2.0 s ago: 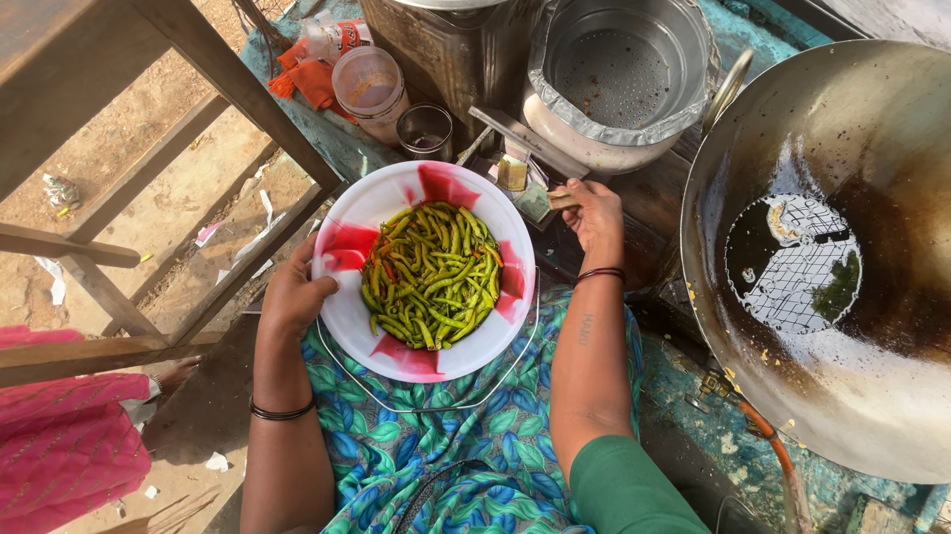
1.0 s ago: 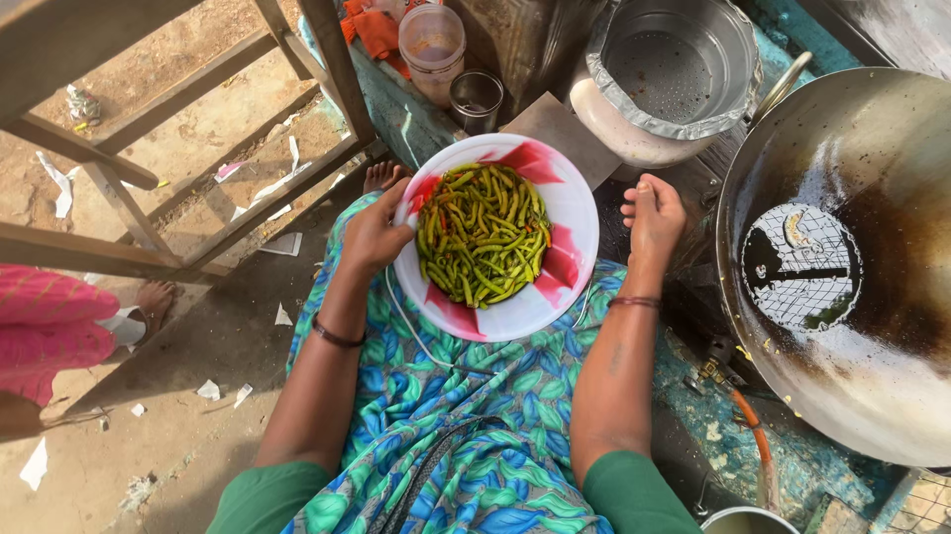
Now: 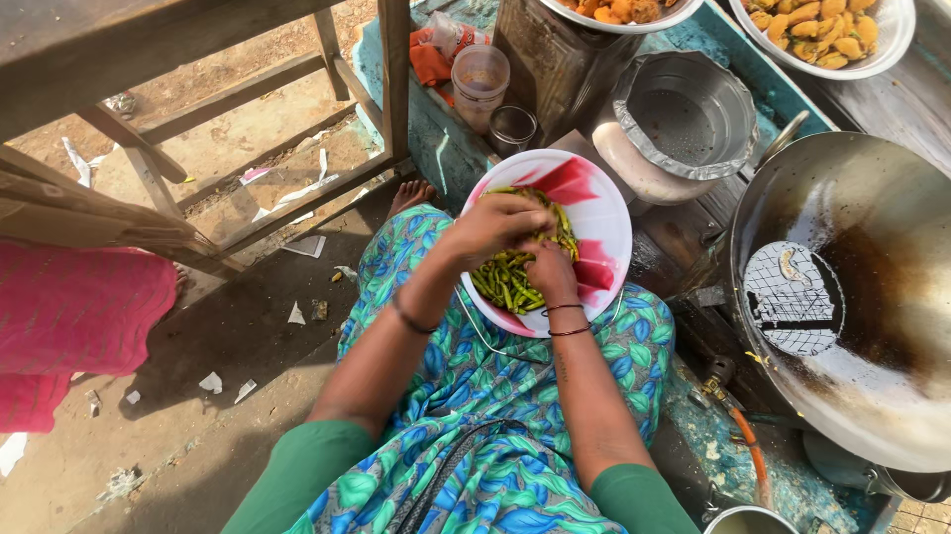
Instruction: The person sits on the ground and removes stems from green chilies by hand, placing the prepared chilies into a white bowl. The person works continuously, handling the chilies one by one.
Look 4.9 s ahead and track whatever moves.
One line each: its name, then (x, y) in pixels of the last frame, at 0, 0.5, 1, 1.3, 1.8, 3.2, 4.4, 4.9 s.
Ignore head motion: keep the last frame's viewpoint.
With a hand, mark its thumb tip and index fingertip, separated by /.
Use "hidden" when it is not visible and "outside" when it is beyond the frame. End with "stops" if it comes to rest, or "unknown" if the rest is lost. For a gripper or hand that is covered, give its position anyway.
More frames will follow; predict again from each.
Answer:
handful of green chilies: hidden hidden (530, 252) (525, 258) (523, 257) (485, 242) (524, 252) (499, 239)
left hand: (536, 217)/(544, 227) (113, 185)/(104, 167) (527, 256)/(524, 251) (531, 260)/(535, 257) (533, 260)/(530, 250) (501, 240)/(495, 241) (533, 259)/(530, 250) (507, 244)/(512, 239)
right hand: (526, 264)/(521, 244) (514, 279)/(510, 264) (550, 238)/(547, 240) (556, 232)/(560, 234) (537, 253)/(539, 252) (492, 274)/(489, 265) (547, 260)/(539, 248) (525, 277)/(531, 259)

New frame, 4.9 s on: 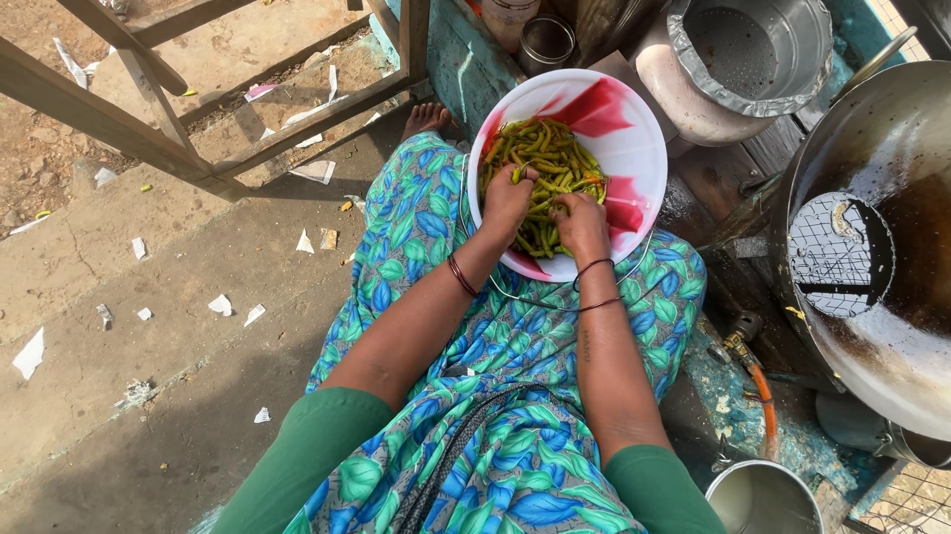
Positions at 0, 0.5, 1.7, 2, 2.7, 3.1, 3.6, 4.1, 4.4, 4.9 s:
handful of green chilies: (520, 175) (531, 186) (507, 171) (504, 174) (541, 190) (512, 174) (521, 179) (505, 171) (542, 195) (504, 173)
left hand: (529, 181)/(534, 175) (549, 182)/(532, 174) (522, 166)/(515, 164) (520, 170)/(512, 163) (559, 201)/(550, 187) (533, 174)/(525, 166) (544, 180)/(535, 171) (528, 166)/(515, 163) (556, 205)/(551, 191) (525, 174)/(516, 160)
right hand: (545, 218)/(552, 198) (551, 210)/(554, 194) (554, 252)/(552, 233) (556, 197)/(566, 198) (566, 188)/(561, 181) (533, 229)/(545, 226) (541, 209)/(546, 196) (534, 230)/(533, 223) (570, 192)/(567, 199) (525, 211)/(526, 171)

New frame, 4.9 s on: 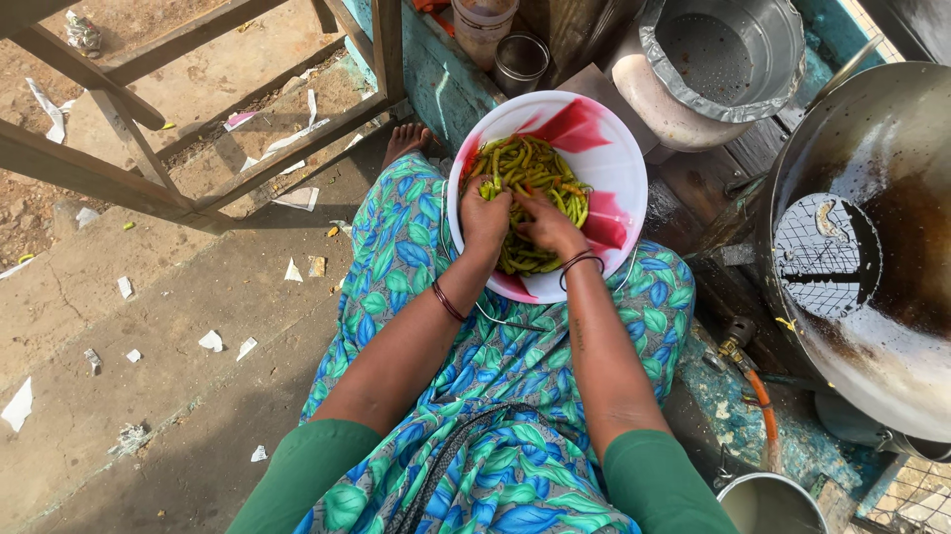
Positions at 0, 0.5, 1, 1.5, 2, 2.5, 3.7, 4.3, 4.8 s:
handful of green chilies: (489, 190) (488, 189) (485, 190) (492, 189) (491, 190) (506, 199) (498, 191) (528, 210) (497, 193)
left hand: (510, 190)/(500, 176) (509, 185)/(501, 177) (504, 182)/(495, 176) (511, 191)/(507, 182) (510, 193)/(506, 184) (527, 205)/(521, 201) (518, 195)/(504, 180) (539, 230)/(533, 210) (520, 203)/(506, 186)
right hand: (513, 226)/(510, 185) (559, 250)/(557, 247) (462, 217)/(457, 226) (584, 231)/(577, 226) (563, 220)/(564, 205) (562, 217)/(565, 217) (580, 209)/(585, 197) (551, 200)/(549, 204) (537, 226)/(547, 217)

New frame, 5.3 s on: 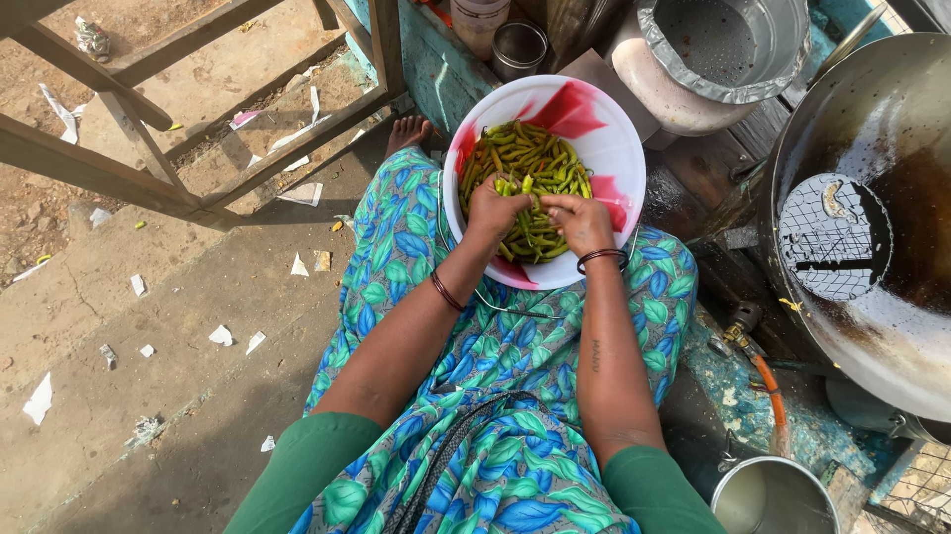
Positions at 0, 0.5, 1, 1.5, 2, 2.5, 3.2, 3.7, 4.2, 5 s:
handful of green chilies: (511, 187) (488, 175) (520, 201) (564, 193) (845, 308) outside hidden hidden hidden hidden
left hand: (531, 195)/(518, 181) (513, 177)/(499, 170) (532, 186)/(516, 187) (554, 208)/(548, 180) (531, 182)/(530, 183) (528, 182)/(527, 182) outside outside outside (561, 176)/(566, 148)
right hand: (553, 212)/(545, 201) (561, 192)/(564, 189) (510, 228)/(516, 182) (540, 208)/(548, 181) (818, 308)/(881, 284) outside (540, 253)/(550, 226) (521, 259)/(522, 255) (513, 264)/(514, 257) (523, 258)/(525, 257)

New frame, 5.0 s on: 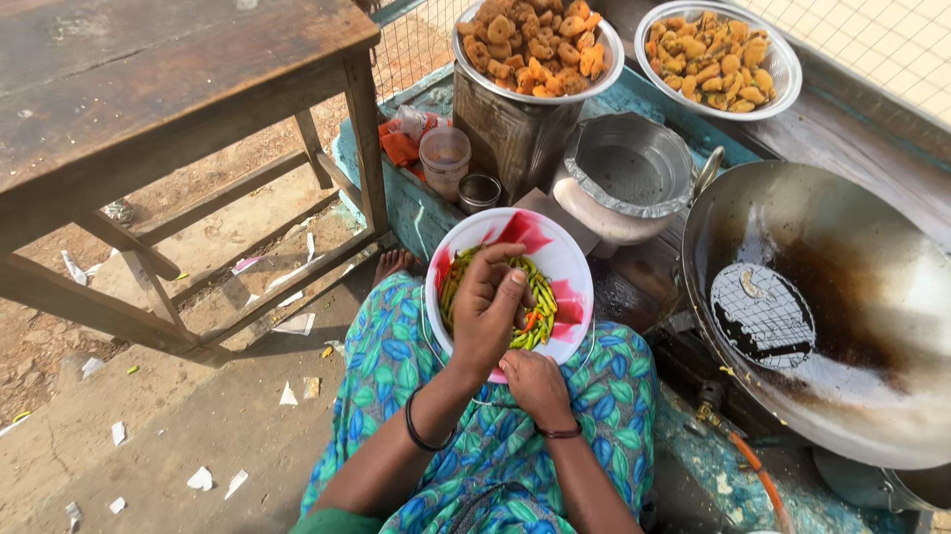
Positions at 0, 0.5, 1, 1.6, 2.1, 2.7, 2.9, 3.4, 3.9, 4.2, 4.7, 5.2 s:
handful of green chilies: hidden hidden hidden (476, 292) (462, 297) (504, 312) (501, 315) (503, 315) (481, 298) (470, 295) (500, 313) (505, 312)
left hand: (517, 281)/(518, 259) (474, 286)/(472, 285) (490, 296)/(482, 295) (485, 299)/(487, 295) (475, 288)/(481, 293) (520, 312)/(522, 298) (515, 317)/(519, 312) (515, 323)/(511, 314) (497, 297)/(495, 299) (489, 286)/(487, 289) (513, 299)/(514, 308) (521, 317)/(518, 308)
right hand: (502, 362)/(504, 361) (495, 295)/(500, 286) (509, 328)/(504, 323) (530, 300)/(532, 299) (508, 326)/(515, 324) (524, 304)/(520, 304) (512, 303)/(507, 307) (509, 305)/(511, 317) (504, 332)/(506, 316) (518, 301)/(514, 300) (520, 305)/(519, 299) (521, 297)/(521, 290)

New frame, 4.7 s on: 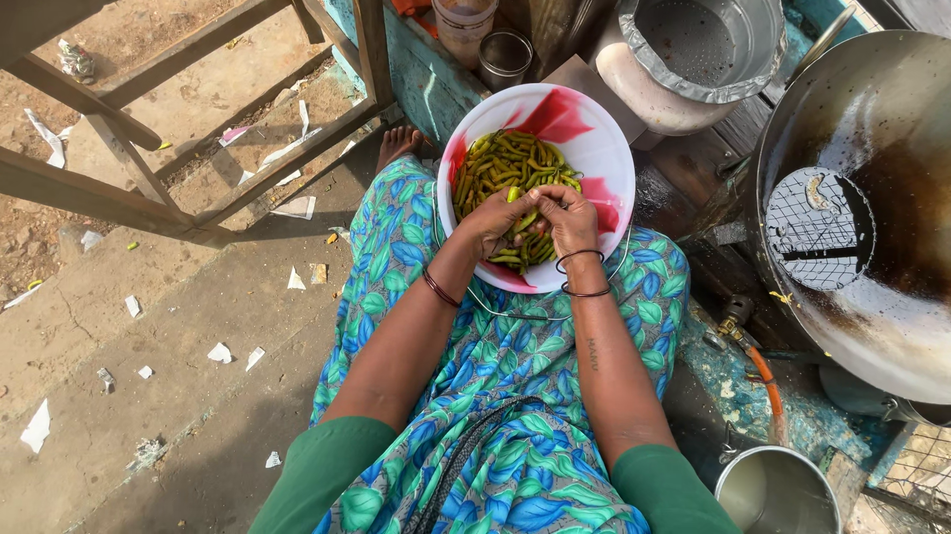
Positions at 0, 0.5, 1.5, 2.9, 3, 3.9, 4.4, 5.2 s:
handful of green chilies: (519, 208) (524, 206) (517, 205) (398, 241) (427, 213) (482, 185) (479, 183) (523, 202)
left hand: (535, 194)/(534, 203) (542, 212)/(539, 202) (538, 217)/(532, 206) (429, 240)/(420, 239) (460, 210)/(453, 211) (505, 183)/(491, 169) (503, 177)/(490, 161) (543, 216)/(533, 202)
right hand: (541, 199)/(540, 192) (543, 190)/(544, 182) (529, 189)/(528, 199) (534, 182)/(544, 176) (538, 181)/(546, 179) (516, 220)/(516, 211) (524, 208)/(523, 198) (545, 186)/(543, 192)

